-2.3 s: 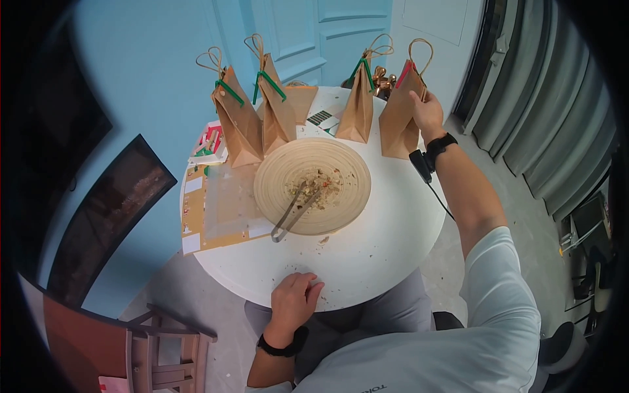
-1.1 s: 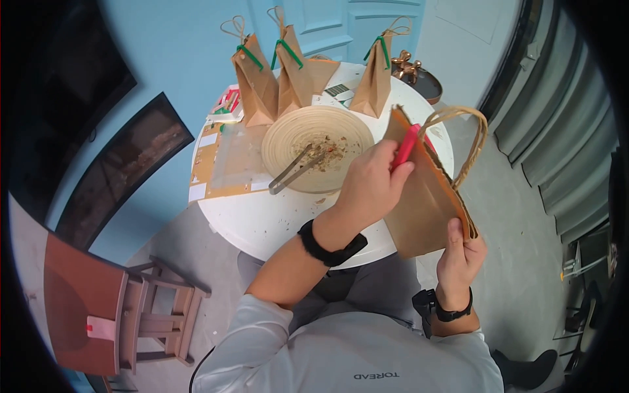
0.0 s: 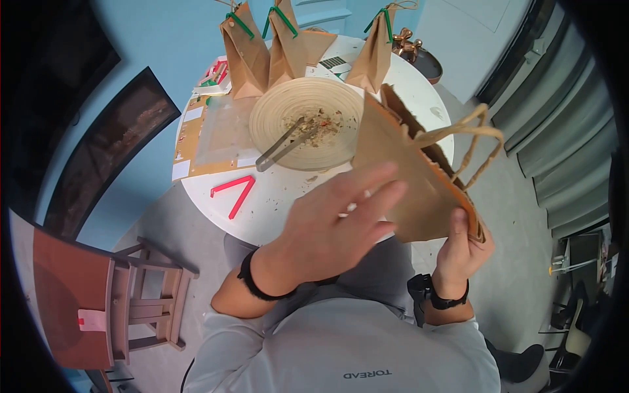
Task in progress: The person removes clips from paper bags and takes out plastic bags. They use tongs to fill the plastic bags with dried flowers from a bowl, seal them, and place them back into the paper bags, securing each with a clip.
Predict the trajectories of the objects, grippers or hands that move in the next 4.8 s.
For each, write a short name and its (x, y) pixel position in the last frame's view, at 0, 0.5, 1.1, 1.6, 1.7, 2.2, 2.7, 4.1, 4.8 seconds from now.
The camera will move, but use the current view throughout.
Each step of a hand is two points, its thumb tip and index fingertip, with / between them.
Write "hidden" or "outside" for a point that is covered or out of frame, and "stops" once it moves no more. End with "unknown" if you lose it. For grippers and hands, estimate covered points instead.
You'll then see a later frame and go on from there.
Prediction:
brown paper bag with orange rim: (415, 167) (407, 184) (405, 174) (411, 181) (406, 182) (411, 167) (401, 188) (480, 98) (425, 70)
clear zip bag with green seal: hidden hidden (400, 207) (403, 194) (409, 207) hidden hidden (328, 206) (322, 195)
bunch of dried flowers: hidden hidden hidden hidden hidden hidden hidden (349, 225) (331, 201)
left hand: (389, 220)/(395, 184) (414, 228)/(402, 208) (361, 268)/(334, 219) (359, 247)/(316, 187) (385, 227)/(321, 173) (382, 221)/(392, 213) (389, 232)/(392, 227) (303, 222)/(292, 184) (301, 217)/(297, 189)
right hand: (454, 211)/(457, 194) (459, 310)/(451, 178) (482, 227)/(478, 185) (489, 248)/(488, 196) (480, 253)/(480, 196) (481, 264)/(472, 201) (440, 302)/(465, 162) (504, 115)/(497, 105) (429, 72)/(438, 66)

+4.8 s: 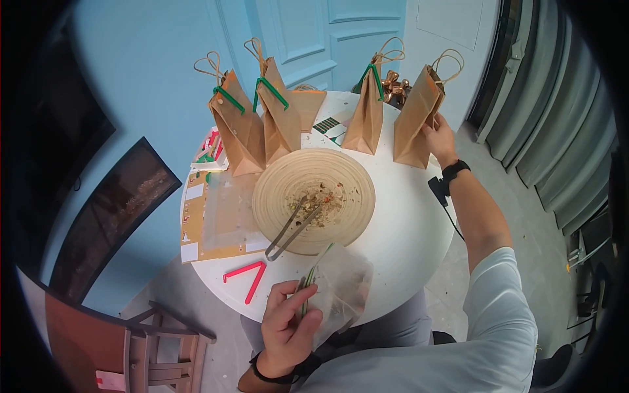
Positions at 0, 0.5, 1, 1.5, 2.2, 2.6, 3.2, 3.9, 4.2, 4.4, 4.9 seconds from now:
clear zip bag with green seal: (337, 290) (350, 275) (361, 285) (367, 284) (364, 287) (368, 305) (368, 303) (373, 294) (410, 252) (404, 232) (352, 177)
bunch of dried flowers: (346, 295) (344, 285) (343, 276) (341, 282) (338, 286) (361, 294) (371, 293) (353, 345) (409, 296) (418, 273) (383, 202)
left hand: (319, 312)/(312, 288) (348, 286)/(343, 259) (377, 302)/(376, 300) (393, 314)/(384, 311) (382, 316)/(374, 319) (328, 299)/(326, 309) (315, 304)/(309, 308) (365, 314)/(367, 306) (400, 277)/(396, 269) (386, 259)/(380, 246) (360, 234)/(355, 218)
right hand: (423, 122)/(431, 112) (403, 279)/(404, 262) (387, 299)/(385, 289) (396, 300)/(390, 298) (392, 303)/(394, 311) (412, 289)/(417, 297) (416, 291)/(407, 253) (427, 291)/(415, 248) (440, 271)/(398, 262) (444, 240)/(413, 232) (394, 163)/(381, 169)

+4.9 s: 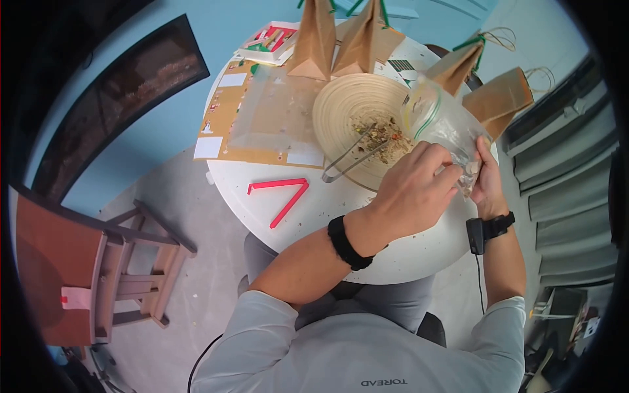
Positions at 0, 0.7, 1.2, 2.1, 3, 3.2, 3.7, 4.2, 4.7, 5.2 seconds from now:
clear zip bag with green seal: (447, 128) (425, 109) (419, 103) (409, 94) (422, 87) (420, 84) (424, 78) (429, 81) (431, 89) (437, 91)
bunch of dried flowers: (466, 167) (439, 131) (401, 123) (382, 128) (375, 123) stops
left hand: (451, 190)/(459, 171) (445, 193)/(443, 179) (440, 193)/(439, 179) (428, 182)/(422, 166) (424, 176)/(418, 160) (424, 175)/(418, 159) (424, 176)/(417, 159) (430, 159)/(409, 137) (413, 135)/(413, 135) (415, 137)/(414, 138)
right hand: (480, 135)/(463, 133) (449, 84)/(448, 87) (437, 69)/(442, 73) (443, 113)/(422, 54) (444, 69)/(439, 76) (442, 71)/(441, 76) (452, 74)/(443, 74) (453, 67)/(443, 70) (457, 72)/(449, 75) (464, 81)/(461, 89)

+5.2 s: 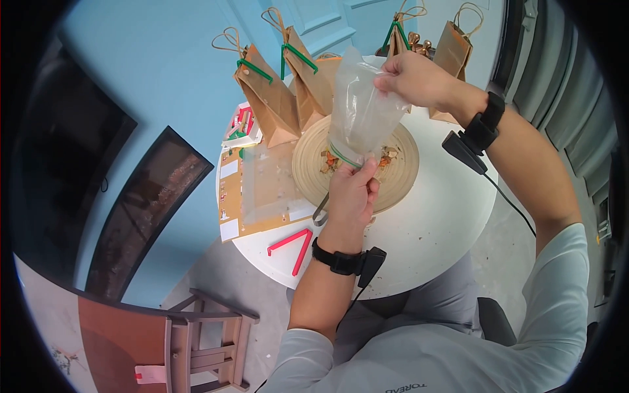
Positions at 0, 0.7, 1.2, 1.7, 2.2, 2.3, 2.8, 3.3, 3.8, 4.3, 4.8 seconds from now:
clear zip bag with green seal: (366, 108) (376, 108) (386, 104) (458, 181) (458, 177) (456, 174) stops
green sealing clip: (397, 33) (397, 33) (397, 33) (397, 33) (397, 33) (397, 33) (397, 33) (397, 33) (395, 29) (396, 16) (431, 241)
left hand: (369, 156)/(370, 158) (356, 151)/(363, 150) (349, 151)/(351, 151) (432, 228)/(442, 200) (446, 202)/(441, 207) (444, 201)/(439, 206) (460, 224)/(450, 192) (455, 239)/(453, 196) (410, 263)/(404, 227) (405, 263)/(401, 232) (422, 289)/(413, 242)
right hand: (379, 85)/(385, 92) (396, 81)/(399, 89) (416, 78)/(414, 88) (486, 170)/(475, 168) (477, 157)/(474, 161) (475, 153)/(472, 158) (465, 171)/(461, 143) (463, 164)/(464, 130) (387, 31)/(405, 36) (393, 16)/(400, 19) (436, 267)/(432, 257)

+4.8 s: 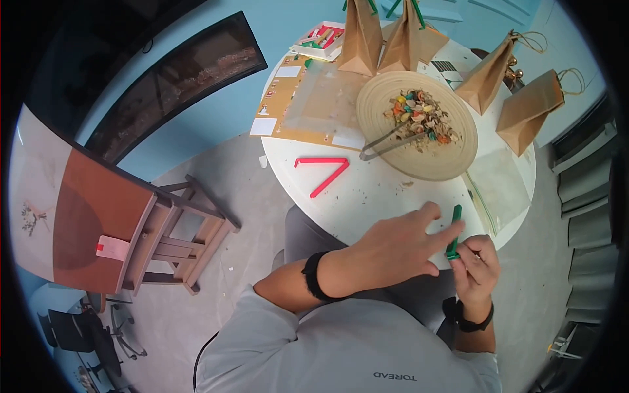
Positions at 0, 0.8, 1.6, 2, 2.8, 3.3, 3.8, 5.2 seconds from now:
green sealing clip: (455, 234) (321, 141) stops
plain brown paper bag: (486, 77) (486, 77) (486, 77) (487, 70) (518, 221) (473, 263) (472, 267) (440, 269)
left hand: (434, 272)/(451, 222) (309, 148)/(314, 134) (404, 251)/(402, 231) (403, 248)/(402, 228) (405, 246)/(407, 226) (494, 295)/(530, 283) (472, 304)/(483, 307) (464, 284)/(471, 278)
right hand: (451, 259)/(456, 247) (444, 284)/(448, 272) (508, 49)/(515, 67) (501, 44)/(500, 50) (572, 262)/(579, 261) (503, 318)/(517, 317) (480, 363)/(533, 324) (455, 376)/(499, 356)

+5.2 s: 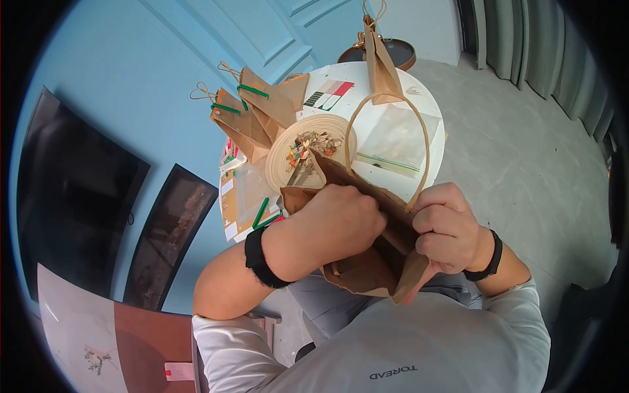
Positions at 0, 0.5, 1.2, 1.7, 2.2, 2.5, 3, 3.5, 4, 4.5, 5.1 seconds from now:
plain brown paper bag: (364, 231) (384, 188) (297, 42) (331, 68) (337, 79) stops
zip bag with orange dots: hidden (188, 161) (304, 220) (302, 213) (307, 192) (351, 188) (362, 186) (345, 184) stops
left hand: (357, 225)/(367, 217) (107, 186)/(108, 174) (289, 220)/(286, 211) (286, 218)/(286, 207) (279, 186)/(286, 190) (342, 181)/(346, 197) (365, 182)/(362, 191) (348, 181)/(353, 186) (355, 201)/(345, 181) (344, 201)/(337, 180) (336, 196)/(329, 202)
right hand: (405, 293)/(430, 247) (415, 234)/(458, 191) (266, 19)/(277, 7) (305, 57)/(318, 44) (358, 182)/(360, 174) (367, 207)/(363, 192) (374, 174)/(368, 175) (359, 180)/(349, 170) (357, 185)/(350, 180) (355, 187)/(349, 186) (358, 194)/(360, 198)

